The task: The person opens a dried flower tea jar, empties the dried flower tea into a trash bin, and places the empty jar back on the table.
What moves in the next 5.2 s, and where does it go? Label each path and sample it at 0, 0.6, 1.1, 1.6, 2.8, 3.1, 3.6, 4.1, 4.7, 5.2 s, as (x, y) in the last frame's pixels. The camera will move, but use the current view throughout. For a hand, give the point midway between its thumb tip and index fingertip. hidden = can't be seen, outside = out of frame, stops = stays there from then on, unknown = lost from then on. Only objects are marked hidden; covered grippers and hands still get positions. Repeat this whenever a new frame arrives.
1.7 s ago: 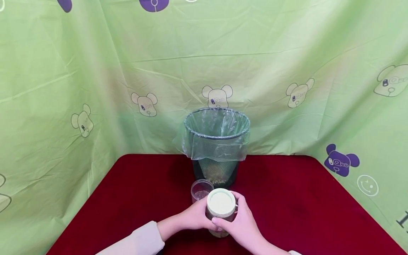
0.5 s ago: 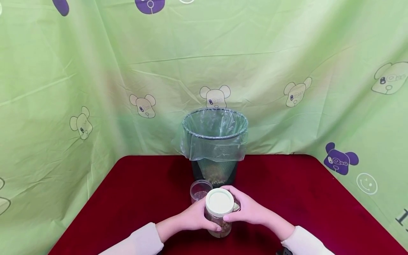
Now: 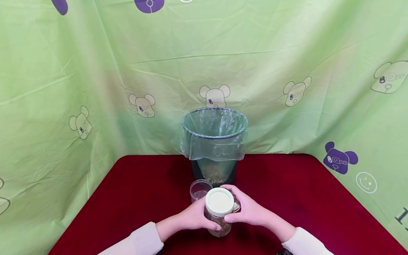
pale green jar lid: (219, 200) (219, 200) (219, 201) (219, 201) (218, 200) (218, 200) (220, 195) (230, 184) (243, 178) (248, 177)
right hand: (227, 204) (224, 204) (222, 204) (223, 205) (220, 204) (220, 204) (222, 198) (232, 185) (247, 179) (252, 179)

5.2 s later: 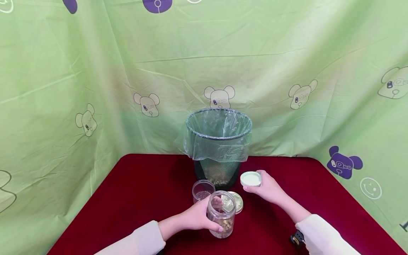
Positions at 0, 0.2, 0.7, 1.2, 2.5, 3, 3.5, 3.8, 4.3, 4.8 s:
pale green jar lid: (251, 179) (252, 180) (248, 182) (247, 183) (248, 186) stops
right hand: (255, 181) (255, 182) (254, 185) (253, 186) (254, 194) (255, 192) (257, 172) (261, 156) (264, 131) (257, 119)

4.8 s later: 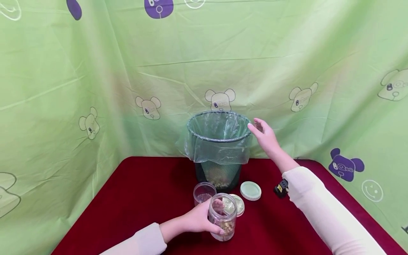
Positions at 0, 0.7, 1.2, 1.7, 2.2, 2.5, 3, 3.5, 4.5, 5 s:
clear glass jar of dried flower tea: (223, 217) (223, 218) (222, 217) (223, 217) (220, 216) (216, 208) (204, 190) (185, 167) (176, 137) (177, 127)
left hand: (228, 219) (228, 219) (228, 219) (228, 219) (226, 216) (222, 210) (210, 190) (190, 164) (182, 133) (184, 122)

